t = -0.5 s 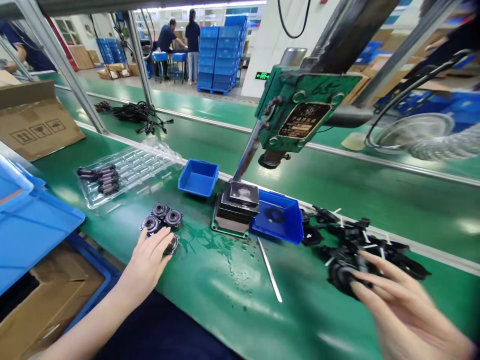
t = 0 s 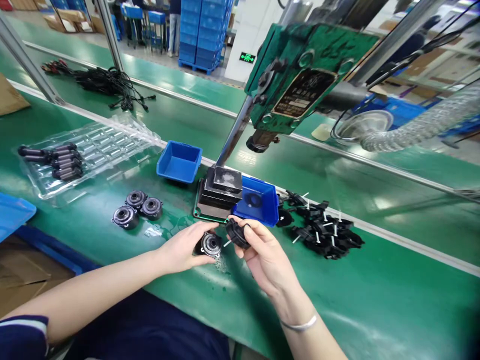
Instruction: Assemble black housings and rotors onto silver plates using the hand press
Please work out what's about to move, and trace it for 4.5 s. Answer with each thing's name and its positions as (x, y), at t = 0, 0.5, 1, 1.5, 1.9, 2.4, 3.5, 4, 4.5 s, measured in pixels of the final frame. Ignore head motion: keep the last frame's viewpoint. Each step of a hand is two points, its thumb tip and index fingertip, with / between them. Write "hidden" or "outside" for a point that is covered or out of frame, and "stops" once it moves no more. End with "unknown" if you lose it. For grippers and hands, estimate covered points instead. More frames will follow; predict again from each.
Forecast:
black housing with silver plate: (209, 245) (206, 238) (199, 241) (197, 245) (195, 247) (196, 251) (238, 163) (251, 165) (239, 200)
black cover with white shaft: (236, 234) (211, 224) (209, 239) (206, 241) (206, 243) (207, 249) (244, 149) (259, 151) (255, 198)
left hand: (214, 260)/(220, 225) (214, 261)/(215, 222) (215, 263)/(218, 231) (215, 263)/(220, 245) (215, 262)/(220, 245) (213, 262)/(219, 244) (235, 180)/(234, 154) (235, 179)/(234, 153) (232, 217)/(231, 188)
right hand: (244, 229)/(240, 225) (218, 236)/(217, 232) (218, 250)/(222, 234) (215, 250)/(221, 233) (214, 250)/(220, 233) (211, 249)/(218, 234) unknown

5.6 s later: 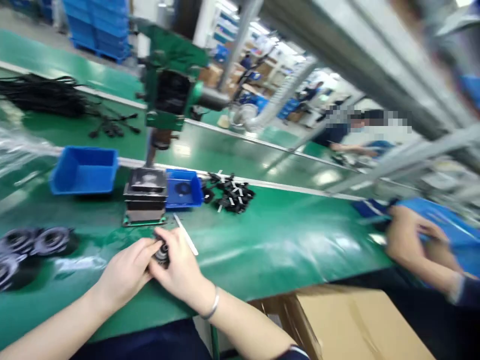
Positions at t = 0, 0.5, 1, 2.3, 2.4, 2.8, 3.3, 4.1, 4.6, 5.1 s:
black housing with silver plate: (160, 255) (270, 218) (330, 204) stops
black housing with silver plate: (55, 241) hidden hidden (149, 255) (147, 255) (145, 257) (140, 261) (136, 240) (149, 171) (146, 171)
black cover with white shaft: (163, 249) (274, 214) (336, 201) stops
black cover with white shaft: hidden hidden (227, 201) (188, 233) (178, 238) (165, 247) (169, 255) (160, 233) (155, 162) (150, 162)
hand press lever with red grip: (239, 45) (239, 45) (239, 45) (239, 45) (239, 45) (239, 45) (239, 45) (239, 45) outside hidden
right hand: (151, 262)/(158, 229) (267, 212)/(279, 206) (227, 201)/(229, 195) (184, 224)/(179, 223) (172, 230)/(168, 229) (158, 246)/(154, 242) (158, 259)/(159, 240) (187, 206)/(188, 183) unknown

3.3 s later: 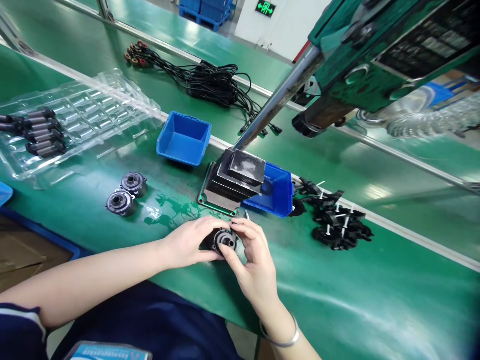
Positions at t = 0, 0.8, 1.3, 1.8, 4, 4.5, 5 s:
black housing with silver plate: (212, 241) (236, 230) (272, 148) (270, 147) hidden outside hidden
black housing with silver plate: (121, 203) (121, 203) hidden hidden (120, 219) (217, 235) (219, 238)
black cover with white shaft: (225, 241) (232, 220) (261, 138) (260, 136) hidden outside hidden
black cover with white shaft: hidden hidden hidden hidden hidden (291, 230) (264, 231)
left hand: (225, 256)/(231, 230) (237, 238)/(250, 215) (265, 170)/(266, 133) (261, 167)/(261, 129) (133, 219)/(102, 196) (221, 249)/(228, 217) (221, 255)/(224, 214)
right hand: (223, 245)/(231, 228) (316, 217)/(333, 184) unknown

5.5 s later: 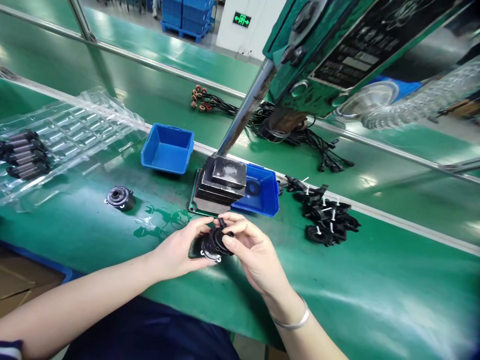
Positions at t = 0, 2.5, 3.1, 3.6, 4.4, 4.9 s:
black housing with silver plate: (209, 247) hidden (200, 262) (199, 257) (367, 259) outside
black cover with white shaft: (221, 239) hidden (214, 266) (213, 261) (404, 272) outside
left hand: (215, 264)/(215, 220) (234, 216)/(237, 181) (222, 266)/(225, 245) (223, 263)/(226, 245) (194, 243)/(200, 223) unknown

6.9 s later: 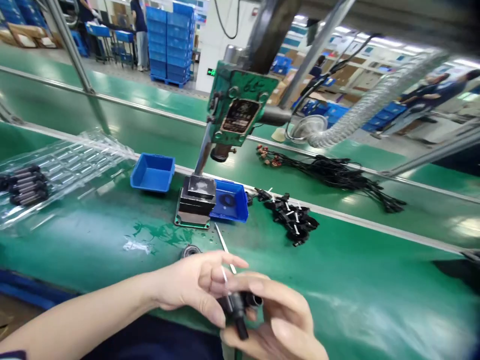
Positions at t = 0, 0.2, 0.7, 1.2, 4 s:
black housing with silver plate: (191, 253) (191, 253) (190, 256) (187, 254) (192, 192)
black cover with white shaft: (239, 303) (230, 309) (212, 239) (196, 247) (205, 189)
left hand: (223, 347)/(248, 268) outside/(242, 281) (195, 278)/(200, 239) (197, 276)/(196, 237) (206, 213)/(207, 186)
right hand: (234, 326)/(263, 314) (233, 338)/(238, 320) (216, 233)/(216, 234) (197, 247)/(198, 244) unknown

